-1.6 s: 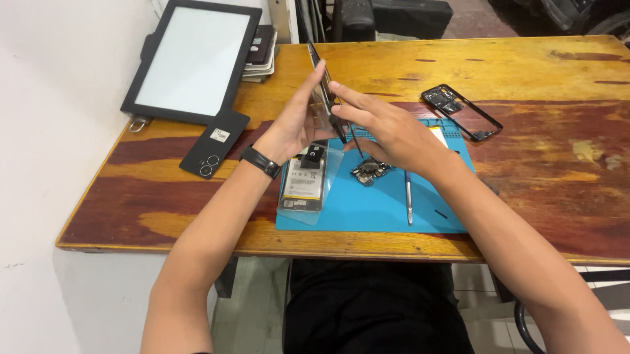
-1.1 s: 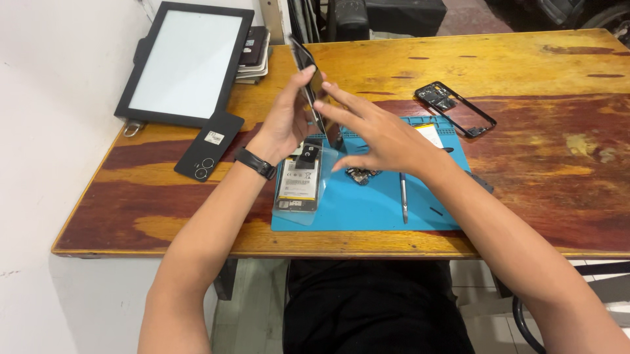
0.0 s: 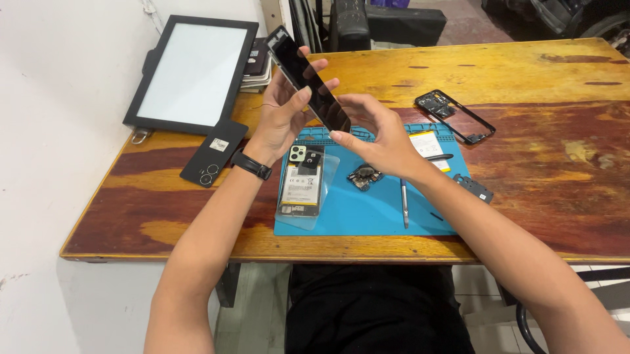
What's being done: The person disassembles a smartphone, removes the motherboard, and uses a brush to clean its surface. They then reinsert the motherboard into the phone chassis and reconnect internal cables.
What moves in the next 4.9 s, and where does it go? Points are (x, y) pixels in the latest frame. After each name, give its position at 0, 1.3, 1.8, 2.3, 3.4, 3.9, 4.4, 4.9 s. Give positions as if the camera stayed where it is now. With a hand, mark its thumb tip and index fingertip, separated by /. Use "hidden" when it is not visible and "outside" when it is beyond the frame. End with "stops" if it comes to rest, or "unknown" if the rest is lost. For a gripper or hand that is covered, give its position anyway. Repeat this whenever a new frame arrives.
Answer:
smartphone chassis with screen: (309, 84) (313, 86) (314, 92) (318, 91) (328, 97) (337, 101) (340, 109) (325, 127)
left hand: (309, 92)/(306, 49) (318, 97)/(313, 57) (317, 92)/(312, 65) (324, 98)/(318, 59) (335, 107)/(325, 69) (319, 91)/(335, 84) (328, 96)/(333, 99) (310, 89)/(346, 89)
right hand: (334, 137)/(337, 98) (330, 139)/(327, 101) (331, 140)/(323, 101) (335, 145)/(324, 100) (344, 140)/(331, 93) (348, 114)/(347, 98) (361, 108)/(356, 111) (348, 121)/(342, 128)

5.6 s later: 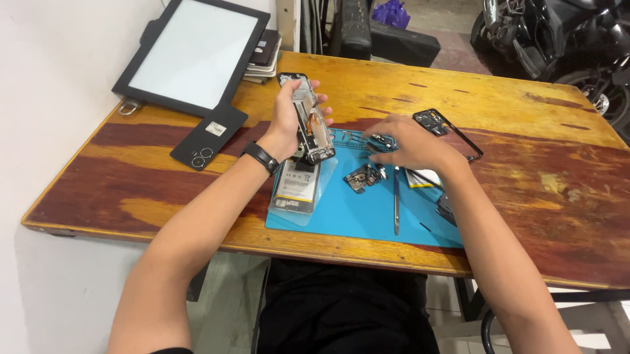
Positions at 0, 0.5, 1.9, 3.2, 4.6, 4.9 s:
smartphone chassis with screen: (307, 118) (307, 121) (329, 140) (339, 142) stops
phone motherboard: (363, 177) (366, 179) (392, 142) (383, 107) (386, 118) (390, 108)
left hand: (296, 81)/(317, 85) (298, 83)/(319, 89) (322, 84)/(360, 118) (336, 91)/(369, 119) (337, 91)/(369, 121) (339, 91)/(365, 101)
right hand: (372, 162)/(367, 141) (365, 192)/(363, 186) (380, 128)/(378, 128) (378, 110)/(374, 97) (383, 119)/(379, 114) (389, 109)/(384, 104)

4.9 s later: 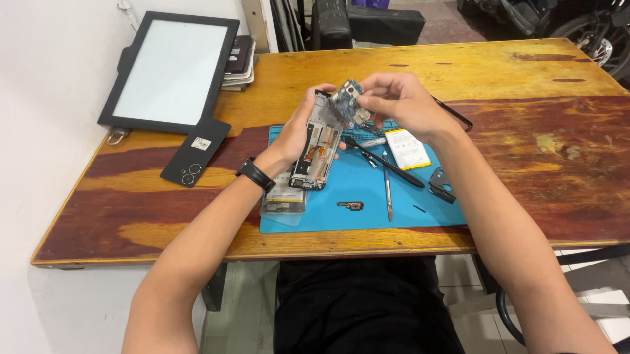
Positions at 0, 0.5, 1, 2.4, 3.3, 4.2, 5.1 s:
phone motherboard: (349, 103) (352, 94) (335, 110) (338, 112) (332, 112) (325, 108) (325, 107)
left hand: (307, 91)/(338, 96) (310, 90)/(339, 96) (313, 93)/(339, 94) (327, 103)/(328, 107) (321, 100)/(320, 109) (311, 94)/(311, 108) (312, 94)/(312, 109)
right hand: (361, 101)/(356, 97) (361, 95)/(357, 87) (345, 109)/(342, 99) (385, 152)/(378, 152) (352, 127)/(350, 129) (345, 112)/(342, 115) (343, 112)/(342, 114)

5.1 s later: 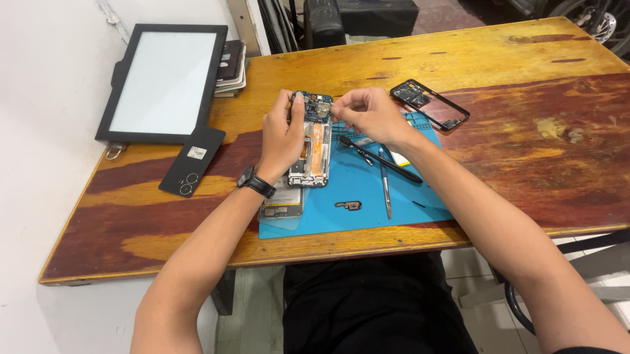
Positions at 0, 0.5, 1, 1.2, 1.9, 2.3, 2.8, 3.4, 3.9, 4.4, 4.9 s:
left hand: (300, 96)/(302, 111) (301, 96)/(303, 110) (301, 96)/(304, 110) (301, 96)/(304, 110) (322, 105)/(307, 111) stops

